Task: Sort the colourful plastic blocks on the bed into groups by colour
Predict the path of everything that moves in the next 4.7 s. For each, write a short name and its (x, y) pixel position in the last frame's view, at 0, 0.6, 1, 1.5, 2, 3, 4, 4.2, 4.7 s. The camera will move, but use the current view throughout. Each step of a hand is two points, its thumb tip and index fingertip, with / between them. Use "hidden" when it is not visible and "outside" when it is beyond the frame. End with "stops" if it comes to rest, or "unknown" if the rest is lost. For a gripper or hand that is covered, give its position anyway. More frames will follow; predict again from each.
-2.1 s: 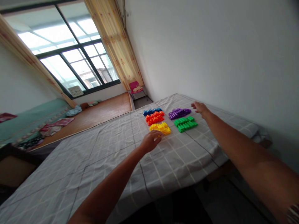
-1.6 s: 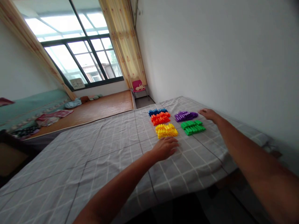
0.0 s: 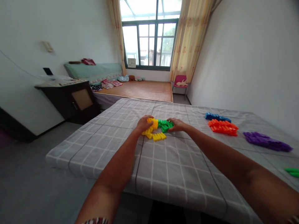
bunch of yellow blocks: (152, 129) (145, 130) (144, 130) (144, 126) stops
bunch of green blocks: (165, 125) (151, 121) (148, 118) (148, 118) (148, 118) hidden hidden hidden hidden
bunch of orange blocks: (223, 128) (223, 128) (223, 128) (223, 128) (225, 125) (160, 121) (151, 116) stops
bunch of purple blocks: (267, 141) (267, 141) (267, 141) (257, 136) (249, 137) (168, 120) (159, 121) stops
single green block: hidden hidden (290, 168) (290, 168) (290, 168) (290, 168) (290, 168) (280, 161) (199, 124)
left hand: (152, 123)/(154, 119) (139, 114)/(141, 115) (138, 115)/(139, 115) (175, 109)/(173, 107) (217, 131)/(219, 118) (157, 127)/(160, 117) (240, 167)/(248, 157) (242, 158)/(246, 149) (195, 125)/(193, 122)
right hand: (168, 131)/(166, 121) (157, 134)/(154, 123) (168, 124)/(165, 117) (267, 140)/(263, 125) (267, 146)/(253, 128) (168, 124)/(164, 113) (294, 173)/(267, 150) (282, 168)/(263, 154) (225, 113)/(221, 112)

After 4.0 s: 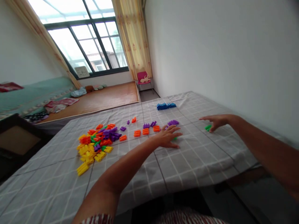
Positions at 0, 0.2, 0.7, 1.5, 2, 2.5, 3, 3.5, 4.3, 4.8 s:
bunch of blue blocks: (166, 106) (166, 106) (164, 106) (138, 121) (119, 138) hidden hidden hidden hidden hidden
pile of mixed-colour blocks: hidden hidden hidden (102, 141) (97, 147) (102, 146) (96, 145) (100, 146) (127, 138) (128, 140)
single green block: (208, 128) (203, 126) (149, 121) hidden hidden hidden hidden hidden hidden hidden
single blue block: hidden hidden hidden hidden (94, 179) (94, 179) (98, 180) (85, 153) hidden hidden
left hand: (177, 147)/(182, 135) (181, 137)/(183, 128) (145, 124)/(145, 121) (133, 139)/(133, 137) (83, 145)/(83, 140) unknown
right hand: (210, 131)/(198, 121) (205, 131)/(197, 125) (166, 103)/(166, 102) (128, 124)/(130, 122) (128, 109)/(131, 108) (120, 125)/(119, 123) (127, 116)/(127, 115) unknown

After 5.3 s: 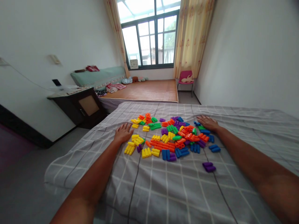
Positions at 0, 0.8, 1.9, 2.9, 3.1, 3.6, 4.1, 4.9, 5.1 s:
pile of mixed-colour blocks: (171, 137) (169, 137) (187, 151) (181, 148) (181, 149) (188, 148) (188, 145) (193, 138) (193, 135)
left hand: (133, 130)/(131, 125) (147, 123)/(145, 115) (171, 134)/(171, 128) (165, 113)/(164, 116) (178, 120)/(178, 123) (181, 134)/(179, 124) (186, 169)/(183, 139) (211, 180)/(217, 165) (217, 161)/(221, 149)

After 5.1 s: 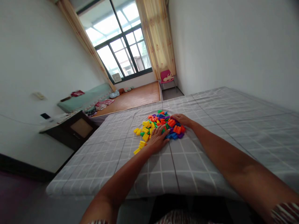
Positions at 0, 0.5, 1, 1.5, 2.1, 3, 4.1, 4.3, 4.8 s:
single purple block: hidden hidden (180, 120) (183, 121) (191, 117) (219, 110) (224, 113) stops
single orange block: hidden hidden hidden hidden hidden hidden hidden (168, 120) (191, 114)
left hand: (169, 140)/(171, 130) (143, 153)/(144, 140) (171, 146)/(175, 143) (186, 153)/(190, 151) (183, 153)/(190, 153) (184, 156)/(191, 158) stops
right hand: (171, 117)/(169, 120) (184, 133)/(177, 122) (179, 119)/(179, 117) (182, 118)/(180, 118) (189, 120)/(192, 116) (217, 113)/(219, 110) (171, 122)/(168, 118) (167, 123)/(166, 121) (191, 113)/(192, 113)

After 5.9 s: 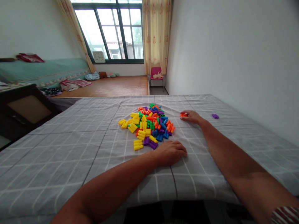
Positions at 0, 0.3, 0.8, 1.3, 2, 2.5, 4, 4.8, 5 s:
single orange block: (184, 115) (183, 115) (185, 114) (185, 114) (184, 114) (181, 107) (181, 110) stops
single orange block: hidden (171, 128) (171, 128) (173, 122) (190, 113) (184, 114) stops
single orange block: hidden hidden hidden hidden hidden hidden hidden (162, 122) (167, 113)
left hand: (180, 157)/(187, 158) (180, 157)/(187, 158) (180, 157)/(187, 158) (180, 157)/(187, 158) (180, 157)/(186, 158) (180, 157)/(187, 158) (179, 158)/(186, 158) (146, 122)/(149, 121) (130, 114)/(134, 112)
right hand: (181, 119)/(180, 114) (183, 118)/(182, 114) (182, 115)/(181, 111) (174, 125)/(173, 121) (190, 117)/(189, 111) (181, 110)/(181, 107) (183, 115)/(185, 109) (162, 124)/(160, 122) (166, 116)/(165, 112)

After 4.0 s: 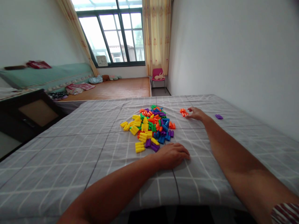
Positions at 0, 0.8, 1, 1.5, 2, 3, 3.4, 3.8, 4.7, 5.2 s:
single orange block: hidden (163, 124) (169, 114) (169, 119) (175, 111) (193, 112) (189, 110) (187, 111) stops
left hand: (182, 160)/(189, 160) (147, 124)/(150, 123) (131, 116)/(135, 114) (135, 116)/(138, 116) (171, 141)/(174, 140) (170, 139)/(173, 137) (115, 117)/(117, 117) (129, 117)/(132, 118) stops
right hand: (185, 116)/(187, 110) (163, 126)/(161, 123) (167, 117)/(166, 114) (170, 122)/(167, 118) (175, 115)/(173, 110) (192, 117)/(189, 111) (188, 113)/(188, 107) (192, 112)/(188, 107) (163, 120)/(159, 117) (149, 115)/(147, 112)

